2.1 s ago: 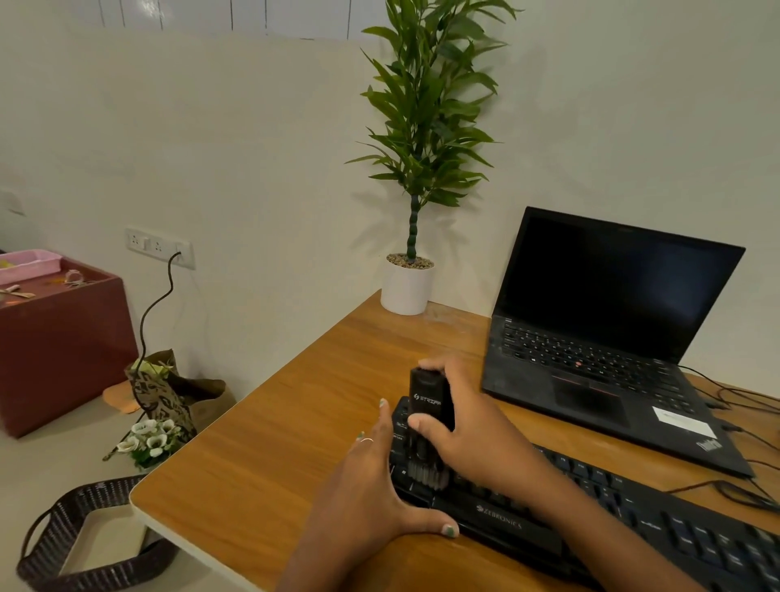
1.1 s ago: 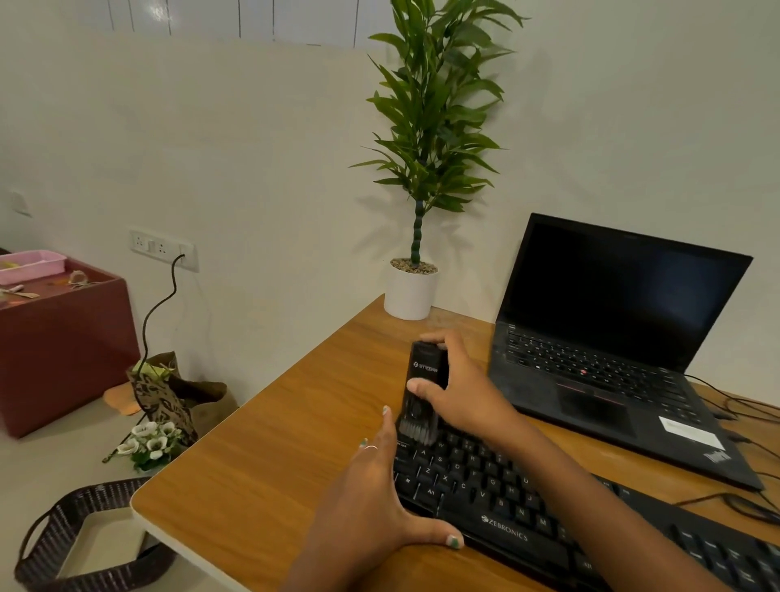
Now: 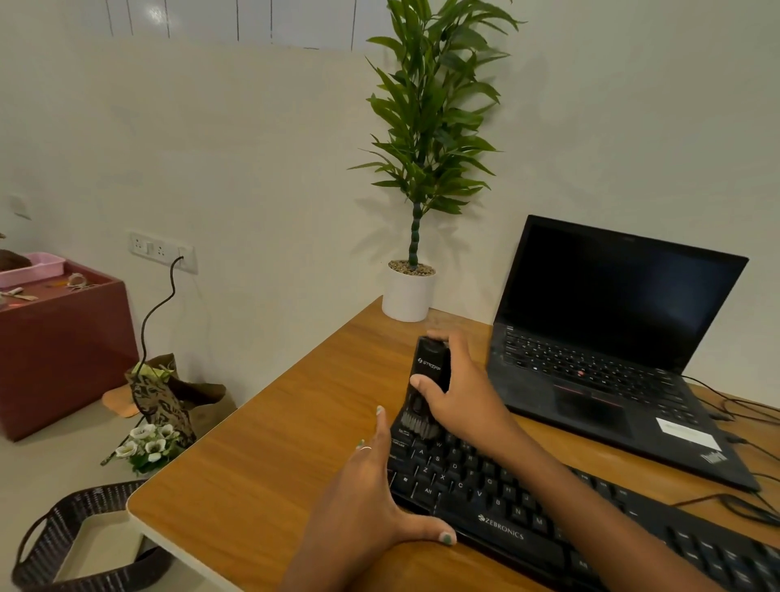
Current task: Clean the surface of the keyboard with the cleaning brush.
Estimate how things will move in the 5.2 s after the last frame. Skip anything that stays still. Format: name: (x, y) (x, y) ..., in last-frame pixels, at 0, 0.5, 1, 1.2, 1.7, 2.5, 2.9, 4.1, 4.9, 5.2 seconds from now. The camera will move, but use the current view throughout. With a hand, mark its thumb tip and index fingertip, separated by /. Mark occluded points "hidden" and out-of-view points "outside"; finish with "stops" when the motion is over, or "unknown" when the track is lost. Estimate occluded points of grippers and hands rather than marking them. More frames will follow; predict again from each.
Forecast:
black cleaning brush: (427, 387) (415, 398) (424, 397) (412, 415) (414, 420) (412, 417) (412, 437) (661, 497) (589, 518) (509, 445)
left hand: (463, 538)/(381, 396) (465, 535)/(379, 394) (456, 522)/(377, 391) (455, 523)/(377, 390) (447, 519)/(375, 391) (449, 518)/(363, 381) (447, 513)/(366, 386) (460, 530)/(409, 404) (392, 449)/(394, 416) (405, 453)/(402, 412)
right hand: (412, 374)/(425, 333) (398, 390)/(409, 343) (408, 380)/(431, 338) (395, 395)/(412, 348) (393, 410)/(415, 361) (392, 410)/(412, 360) (393, 432)/(411, 378) (649, 477)/(681, 428) (564, 512)/(552, 444) (488, 452)/(492, 383)

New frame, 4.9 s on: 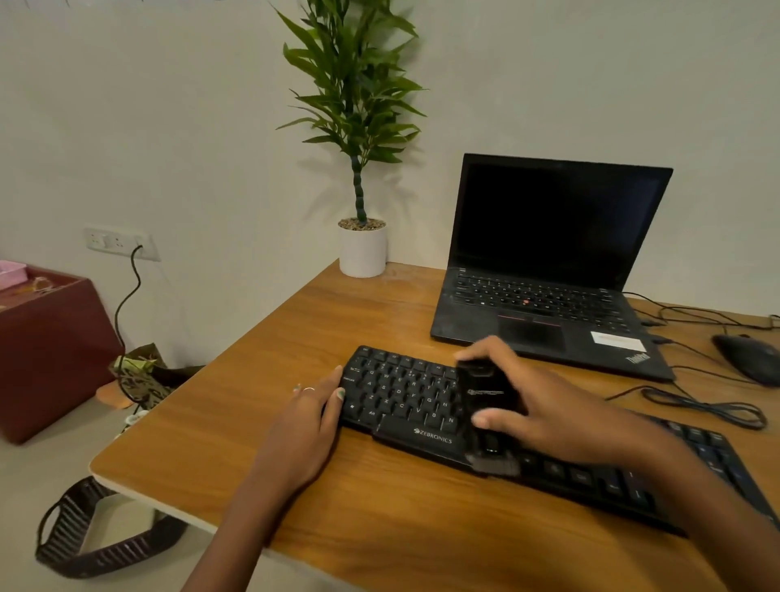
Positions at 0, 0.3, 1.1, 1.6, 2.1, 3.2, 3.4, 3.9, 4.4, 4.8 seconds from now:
black cleaning brush: (487, 414) (416, 364) (416, 361) (407, 306) (443, 324) (596, 391) (558, 386) (589, 421) (754, 407) (683, 371)
left hand: (337, 389)/(341, 361) (347, 390)/(345, 356) (394, 414)/(362, 344) (387, 428)/(378, 329) (388, 429)/(361, 319) (390, 434)/(372, 328) (404, 442)/(381, 325) (509, 489)/(528, 348) (499, 487)/(529, 356) (481, 497)/(504, 355)
right hand: (469, 414)/(456, 358) (400, 373)/(396, 312) (404, 365)/(403, 312) (394, 308)/(400, 260) (428, 331)/(413, 288) (572, 392)/(552, 338) (547, 389)/(545, 327) (575, 420)/(567, 353) (724, 408)/(739, 338) (661, 367)/(695, 306)

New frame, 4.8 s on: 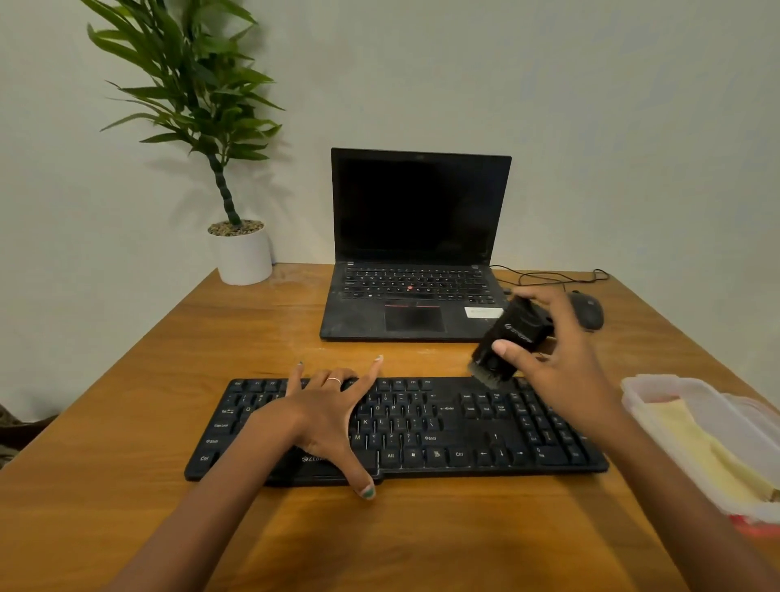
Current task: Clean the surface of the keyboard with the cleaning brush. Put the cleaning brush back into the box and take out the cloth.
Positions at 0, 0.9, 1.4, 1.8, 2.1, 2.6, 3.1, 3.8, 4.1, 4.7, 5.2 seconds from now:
black cleaning brush: (512, 342) (510, 394) (496, 407) (493, 407) (498, 403) (490, 418) (535, 379) (623, 517) (606, 521) (628, 518) (625, 516)
left hand: (371, 487)/(382, 349) (372, 489)/(378, 353) (375, 494)/(377, 355) (375, 488)/(378, 355) (374, 489)/(378, 356) (374, 491)/(379, 355) (376, 489)/(381, 357) (608, 577)/(571, 463) (580, 535)/(555, 456) outside/(575, 458) (658, 533)/(630, 478)
right hand: (497, 341)/(514, 287) (489, 381)/(488, 323) (473, 392)/(477, 345) (468, 398)/(475, 345) (479, 391)/(492, 333) (469, 400)/(474, 347) (524, 372)/(556, 326) (612, 497)/(647, 454) (633, 478)/(643, 445) (647, 521)/(640, 471) (715, 436)/(704, 410)

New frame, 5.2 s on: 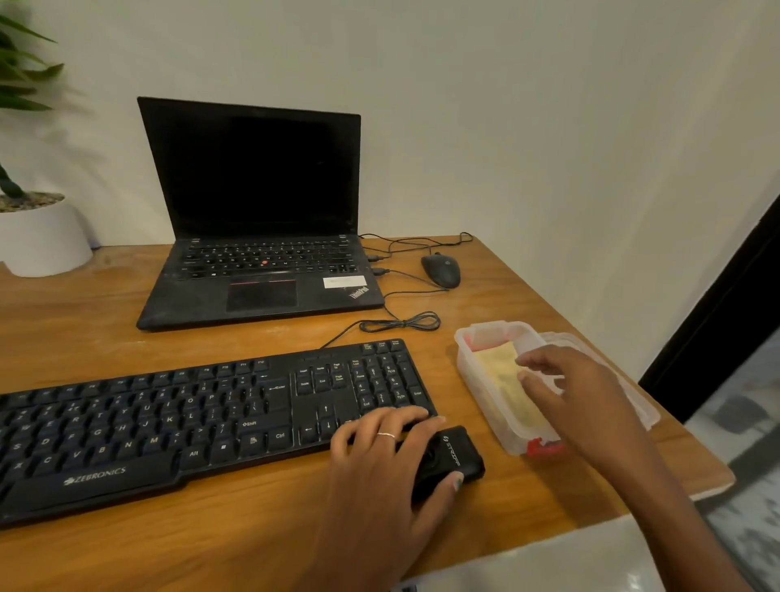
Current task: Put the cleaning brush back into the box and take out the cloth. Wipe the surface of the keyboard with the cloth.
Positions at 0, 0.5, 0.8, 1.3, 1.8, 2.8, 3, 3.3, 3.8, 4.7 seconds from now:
black cleaning brush: (436, 464) (438, 465) (434, 464) (426, 483) stops
pale yellow cloth: (516, 388) (503, 373) (527, 354) (385, 406) (304, 443) (295, 487) (309, 482) (285, 476) (311, 459) (377, 451)
left hand: (463, 474)/(449, 426) (459, 479)/(443, 426) (461, 476)/(444, 423) (361, 404)/(318, 355) (301, 436)/(324, 417) (263, 451)/(314, 417) (266, 437)/(318, 423) (287, 434)/(321, 435) (267, 441)/(296, 424) (377, 350)/(403, 329)
right hand: (520, 371)/(513, 349) (499, 389)/(509, 374) (536, 327)/(536, 332) (415, 366)/(398, 352) (339, 448)/(309, 387) (325, 442)/(292, 482) (355, 413)/(323, 451) (234, 491)/(269, 423) (370, 389)/(364, 395) (318, 463)/(370, 383)

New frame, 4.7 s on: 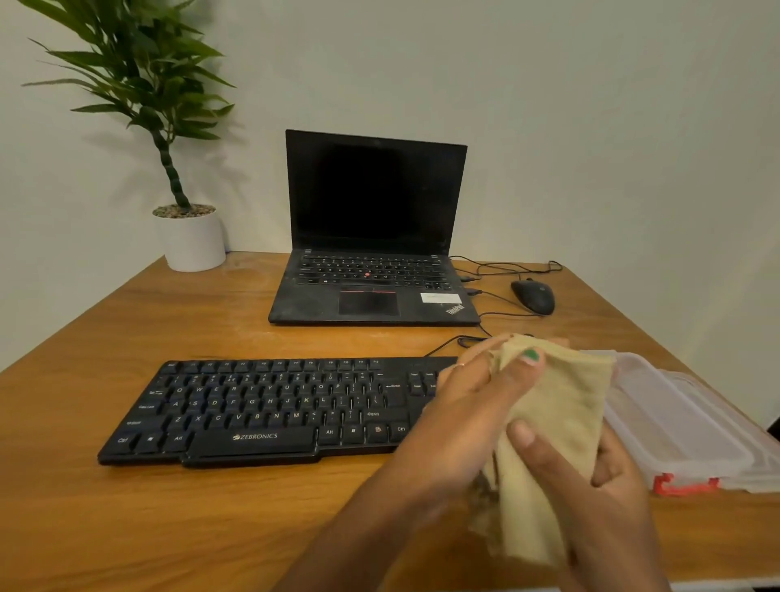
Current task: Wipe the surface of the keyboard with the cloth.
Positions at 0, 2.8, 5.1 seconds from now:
pale yellow cloth: (548, 439) (516, 397) (496, 362)
left hand: (549, 348)/(552, 337) (444, 443)/(427, 337) (449, 441)/(430, 336)
right hand: (507, 437)/(521, 382) (529, 400)/(498, 381) (505, 363)/(477, 355)

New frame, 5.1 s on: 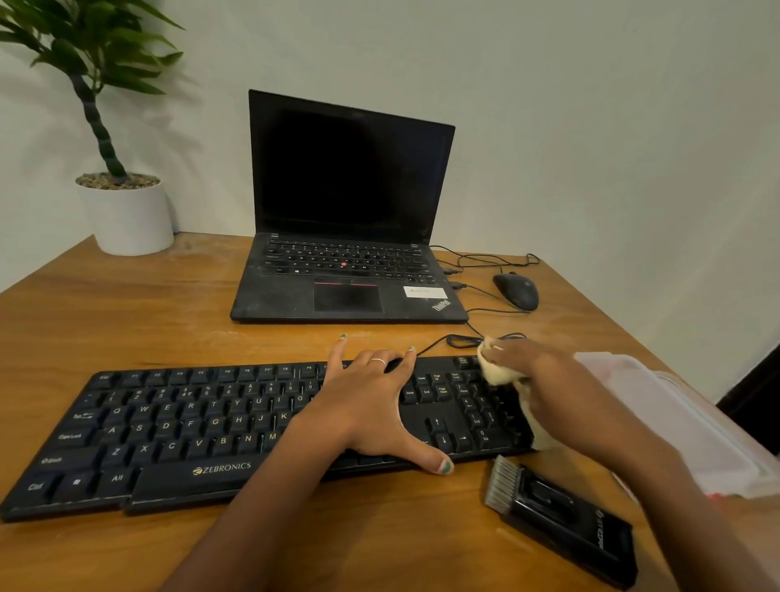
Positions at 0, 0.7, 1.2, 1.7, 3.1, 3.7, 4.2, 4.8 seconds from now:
pale yellow cloth: (502, 371) (494, 400) (488, 408) (476, 401) (493, 403) (480, 377) (466, 385) (453, 368)
left hand: (450, 461)/(421, 339) (446, 457)/(416, 336) (448, 454)/(417, 337) (449, 456)/(419, 337) (447, 455)/(420, 340) (436, 465)/(413, 334) (438, 458)/(411, 327) (437, 461)/(411, 319)
right hand: (514, 374)/(479, 362) (507, 420)/(469, 359) (515, 428)/(467, 365) (493, 422)/(446, 365) (502, 446)/(462, 379) (505, 384)/(451, 353) (407, 424)/(385, 356) (476, 379)/(432, 349)

